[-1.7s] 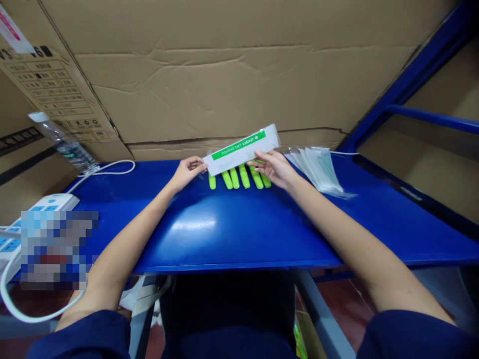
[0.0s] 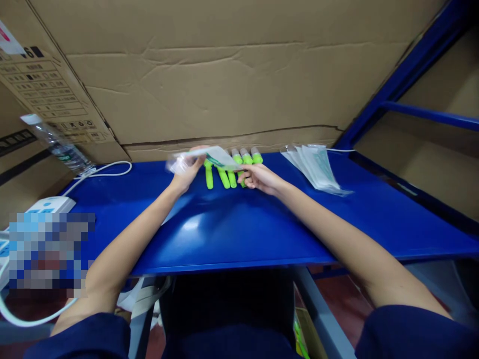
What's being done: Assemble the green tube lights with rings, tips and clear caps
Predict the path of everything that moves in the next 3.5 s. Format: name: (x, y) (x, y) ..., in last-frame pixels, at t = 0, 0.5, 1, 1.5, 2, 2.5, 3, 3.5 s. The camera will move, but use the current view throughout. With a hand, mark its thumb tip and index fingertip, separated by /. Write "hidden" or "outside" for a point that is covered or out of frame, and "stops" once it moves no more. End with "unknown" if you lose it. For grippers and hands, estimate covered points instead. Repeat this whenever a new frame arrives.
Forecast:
clear plastic bag with white and green label: (208, 157) (193, 172) (200, 182) (192, 180) (190, 180) stops
green tube light with clear cap: (260, 167) (260, 168) (259, 172) (255, 179) (255, 181) (241, 156) (241, 160) (244, 159)
left hand: (206, 154)/(208, 155) (198, 168)/(192, 171) (214, 182)/(212, 166) (213, 186)/(210, 175) (214, 184)/(206, 173) (215, 183)/(208, 171) (212, 180)/(206, 170) (211, 178)/(205, 165)
right hand: (240, 165)/(235, 168) (256, 161)/(256, 159) (258, 169)/(260, 163) (270, 171)/(253, 160) (265, 170)/(252, 166) (257, 160)/(255, 148) (257, 160)/(255, 151) (262, 157)/(259, 147)

